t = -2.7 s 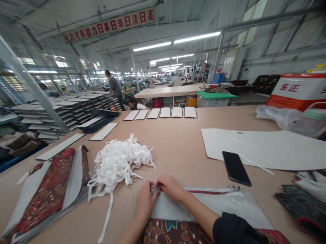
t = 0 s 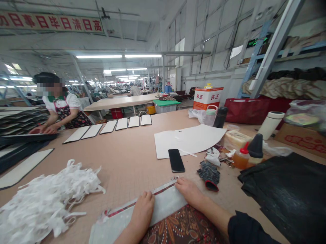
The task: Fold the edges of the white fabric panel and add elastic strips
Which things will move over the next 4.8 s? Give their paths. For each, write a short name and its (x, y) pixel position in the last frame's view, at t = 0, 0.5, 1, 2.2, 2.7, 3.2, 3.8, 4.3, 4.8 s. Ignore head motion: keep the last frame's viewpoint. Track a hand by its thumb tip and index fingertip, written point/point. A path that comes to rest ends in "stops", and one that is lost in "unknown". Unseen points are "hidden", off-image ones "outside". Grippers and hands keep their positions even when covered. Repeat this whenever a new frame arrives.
white-backed floral fabric panel: (155, 207) (146, 218) outside outside stops
white-backed floral fabric panel: hidden hidden (145, 215) (145, 220) (155, 211) stops
white elastic strip: hidden hidden hidden hidden hidden (125, 183) (162, 178) (119, 221) (124, 217)
left hand: (151, 202)/(154, 201) (122, 219)/(126, 215) outside (119, 230)/(116, 234) (86, 207)/(91, 195) (74, 199)/(84, 187) (119, 243)/(126, 225) (116, 227)/(116, 220) (108, 226)/(108, 230)
right hand: (180, 187)/(177, 189) (170, 183)/(168, 186) (162, 198)/(159, 199) (130, 212)/(125, 219) (98, 196)/(95, 193) (143, 177)/(142, 176) (165, 163)/(166, 163) (124, 219)/(124, 225) (137, 207)/(138, 212)

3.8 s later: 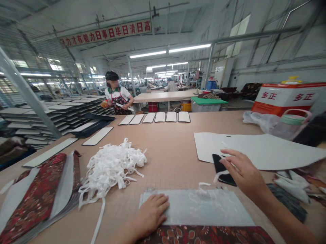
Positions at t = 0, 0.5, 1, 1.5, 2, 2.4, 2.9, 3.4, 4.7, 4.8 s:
white elastic strip: (218, 176) (164, 197) (165, 195) (164, 194) (166, 193) (172, 192) (181, 191) (186, 190) stops
left hand: (162, 214)/(169, 204) (161, 200)/(160, 194) (152, 196)/(152, 199) (148, 195)/(149, 197) (149, 194)/(150, 194) (155, 200)/(159, 194) (175, 200)/(177, 195) (183, 199)/(192, 190) (201, 196)/(204, 190) (200, 197)/(203, 190)
right hand: (225, 161)/(222, 162) (168, 197)/(168, 202) (177, 193)/(177, 197) (176, 192)/(177, 195) (177, 191)/(177, 193) (182, 190)/(182, 192) (191, 191)/(191, 192) (225, 187)/(226, 191) (229, 188)/(225, 188) (221, 192)/(217, 192)

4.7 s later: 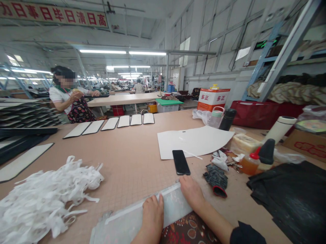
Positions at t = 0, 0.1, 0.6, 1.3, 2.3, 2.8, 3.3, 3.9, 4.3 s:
white-backed floral fabric panel: (153, 212) (153, 212) (156, 212) (168, 206) (164, 206) (164, 208) (158, 211) (159, 216) (152, 221)
white elastic strip: (144, 203) (143, 203) (153, 199) (153, 199) (153, 199) (153, 199) (153, 199) (153, 199) hidden
left hand: (157, 204)/(162, 195) (157, 205)/(161, 196) (126, 216)/(131, 217) (184, 183)/(183, 183) (185, 186)/(188, 181) (183, 184)/(185, 183) (177, 192)/(178, 193) (156, 203)/(157, 206) (136, 210)/(140, 212)
right hand: (182, 184)/(180, 185) (176, 192)/(173, 193) (193, 186)/(189, 187) (191, 182)/(187, 174) (190, 177)/(187, 177) (190, 175)/(186, 175) (189, 189)/(184, 190) (184, 193)/(179, 194) (164, 197)/(159, 200)

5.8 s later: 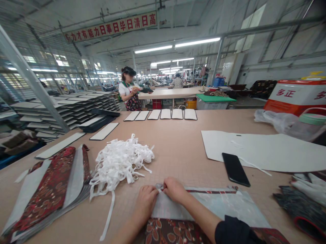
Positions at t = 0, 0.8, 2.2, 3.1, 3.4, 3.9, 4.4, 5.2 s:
white-backed floral fabric panel: (204, 205) (202, 204) (204, 202) (201, 203) (197, 202) (224, 236) (217, 232) (217, 232)
left hand: (157, 195)/(160, 195) (157, 190)/(158, 194) (157, 195)/(161, 190) (157, 192)/(162, 189) (168, 190)/(167, 192) (184, 234)/(183, 240) (191, 192)/(192, 188) (178, 191)/(180, 189)
right hand: (167, 190)/(165, 189) (164, 189)/(162, 192) (160, 185)/(157, 186) (188, 197)/(186, 195) (225, 193)/(222, 196) (223, 189)/(216, 188) (210, 190)/(207, 190) (233, 199)/(227, 197)

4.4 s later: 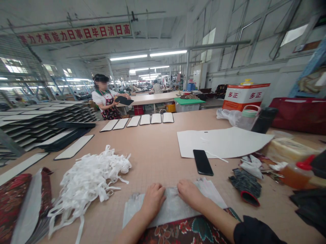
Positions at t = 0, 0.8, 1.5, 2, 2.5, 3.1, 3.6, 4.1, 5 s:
white elastic strip: hidden hidden hidden (125, 167) (165, 164) (154, 167) (172, 158) (158, 170) (157, 193)
left hand: (164, 197)/(166, 193) (151, 200)/(153, 197) (145, 219)/(144, 217) (115, 172)/(118, 163) (112, 170)/(117, 166) (130, 171)/(135, 162) (113, 165)/(115, 163) (154, 166)/(156, 166) (136, 200)/(136, 202)
right hand: (181, 191)/(180, 191) (199, 194)/(195, 194) (149, 200)/(142, 204) (129, 165)/(129, 170) (181, 158)/(186, 164) (151, 169)/(148, 167) (168, 154)/(168, 158) (162, 173)/(163, 177) (176, 189)/(176, 193)

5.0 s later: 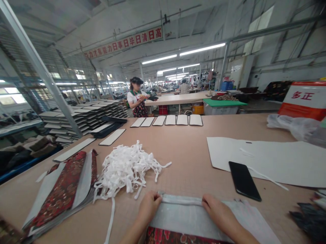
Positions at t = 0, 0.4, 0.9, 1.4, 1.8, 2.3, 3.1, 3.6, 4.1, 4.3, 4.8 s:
white elastic strip: (182, 200) (183, 199) (184, 197) (188, 198) (190, 199) (199, 198) stops
left hand: (160, 199)/(160, 202) (158, 198)/(159, 200) (159, 197)/(160, 199) (163, 200)/(166, 199) (172, 206)/(178, 197) (199, 209)/(202, 204) (202, 208)/(206, 199) (205, 206)/(212, 200) (205, 207)/(212, 200) (205, 207)/(212, 200) (206, 208)/(210, 202)
right hand: (205, 202)/(204, 207) (204, 200)/(205, 205) (205, 200)/(205, 204) (206, 200)/(206, 203) (206, 199)/(206, 202) (239, 207)/(238, 210) (251, 206)/(245, 206) (255, 204)/(250, 204) (259, 203)/(256, 206) (258, 203)/(255, 204) (228, 212)/(222, 211)

